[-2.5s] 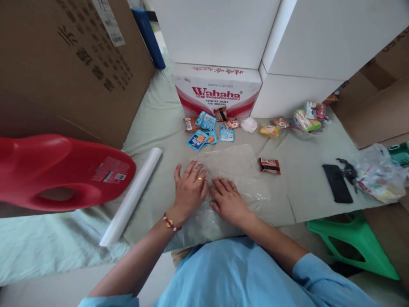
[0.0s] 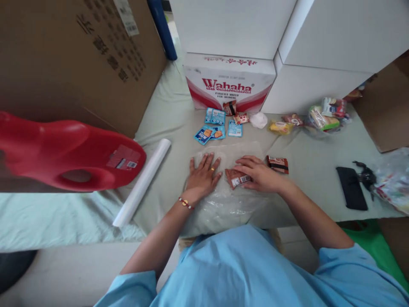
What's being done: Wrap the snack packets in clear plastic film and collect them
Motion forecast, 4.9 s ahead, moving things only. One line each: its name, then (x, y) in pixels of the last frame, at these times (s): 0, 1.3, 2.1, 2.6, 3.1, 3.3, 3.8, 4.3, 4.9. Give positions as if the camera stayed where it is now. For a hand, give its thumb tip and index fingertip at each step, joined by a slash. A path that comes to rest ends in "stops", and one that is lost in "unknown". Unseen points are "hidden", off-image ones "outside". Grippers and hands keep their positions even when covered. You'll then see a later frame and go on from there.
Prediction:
clear plastic film sheet: (230, 188) (231, 176) (223, 168) (224, 171) (227, 178) (232, 177) (241, 173) (236, 173) (229, 172)
brown snack packet: (236, 177) (234, 176) (238, 177) (236, 177) (232, 177) (232, 177) (233, 174) (232, 174) (229, 172)
left hand: (220, 173)/(220, 160) (202, 189)/(202, 192) (231, 186)/(242, 178) (231, 181)/(234, 174) (187, 174)/(191, 169) (213, 181)/(208, 179) (240, 185)/(245, 177) (238, 188)/(242, 181) (205, 195)/(210, 193)
right hand: (242, 183)/(232, 170) (262, 183)/(257, 182) (235, 152)/(230, 141) (233, 165)/(227, 164) (239, 183)/(224, 181) (239, 184)/(226, 181) (248, 185)/(241, 181) (246, 170)/(245, 170) (224, 183)/(222, 173)

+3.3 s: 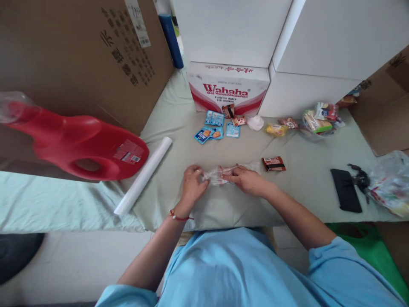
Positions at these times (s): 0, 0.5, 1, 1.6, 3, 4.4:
clear plastic film sheet: (227, 174) (235, 170) (231, 170) (225, 169) (273, 120) (273, 120)
brown snack packet: (228, 174) (228, 171) (228, 171) (225, 169) (273, 120) (273, 120)
clear plastic film sheet: (256, 123) (256, 123) (256, 123) (256, 123) (256, 123) (237, 181)
left hand: (210, 177)/(205, 176) (234, 182)/(240, 174) (232, 185)/(237, 179) (200, 189)/(205, 187) (217, 185)/(219, 186) (238, 184)/(233, 188)
right hand: (234, 181)/(221, 178) (242, 182)/(235, 178) (241, 168)/(240, 168) (219, 179)/(218, 171) unknown

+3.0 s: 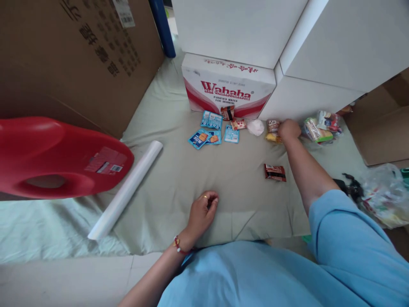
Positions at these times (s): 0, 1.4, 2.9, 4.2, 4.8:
clear plastic film sheet: (256, 127) (235, 189) (234, 196) (230, 186) (243, 192)
left hand: (216, 199)/(218, 199) (243, 202)/(234, 204) (223, 210)/(218, 199) (232, 196)/(227, 200) (227, 203)/(222, 202)

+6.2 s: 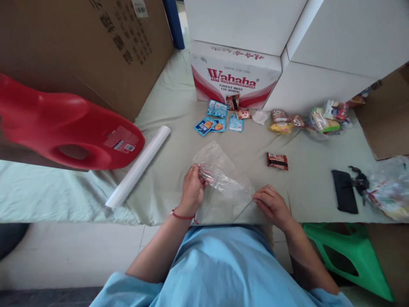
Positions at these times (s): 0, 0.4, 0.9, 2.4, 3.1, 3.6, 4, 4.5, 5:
clear plastic film sheet: (222, 172) (235, 167) (262, 189) (222, 177) (227, 185) (226, 172) (229, 167) (229, 169) (227, 177)
left hand: (197, 161)/(203, 166) (217, 168)/(217, 167) (244, 172)/(240, 171) (198, 162)/(202, 174) (219, 170)/(209, 178) (189, 152)/(182, 145) (213, 171)/(217, 159) stops
right hand: (256, 199)/(251, 200) (251, 191)/(250, 194) (253, 205)/(250, 207) (238, 161)/(241, 164) (242, 162)/(241, 165) (253, 153)/(251, 158) (262, 153)/(261, 149) (236, 195)/(234, 196) (241, 200)/(237, 201)

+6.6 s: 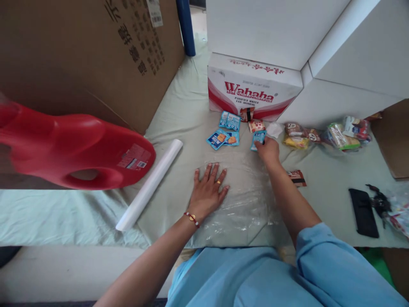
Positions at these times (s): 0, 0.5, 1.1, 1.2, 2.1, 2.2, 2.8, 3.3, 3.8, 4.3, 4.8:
light blue snack packet: (258, 139) (244, 137) (228, 135) (227, 136) (222, 143) (219, 145) (260, 144) (233, 179) (236, 183) (233, 185) (236, 183)
dark blue snack packets: (221, 139) (221, 139) (228, 141) (227, 141) (221, 144) (219, 145) (260, 145) (233, 180) (235, 185) stops

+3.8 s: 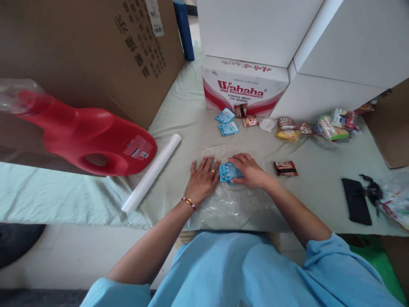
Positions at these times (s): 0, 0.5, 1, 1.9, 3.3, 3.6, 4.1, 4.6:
clear plastic film sheet: (233, 188) (233, 188) (233, 188) (233, 188) (234, 178) (232, 171) (229, 170) (232, 165)
left hand: (219, 174)/(220, 162) (219, 175)/(220, 162) (220, 175)/(221, 162) (220, 174)/(221, 161) (200, 202)/(204, 202) (205, 168)/(206, 170) (197, 159)/(195, 154) (228, 181)/(236, 174)
right hand: (232, 182)/(226, 162) (226, 183)/(219, 167) (231, 181)/(230, 167) (228, 184)/(224, 163) (265, 203)/(260, 204) (262, 167)/(260, 169) (231, 181)/(224, 177) (235, 178)/(226, 166)

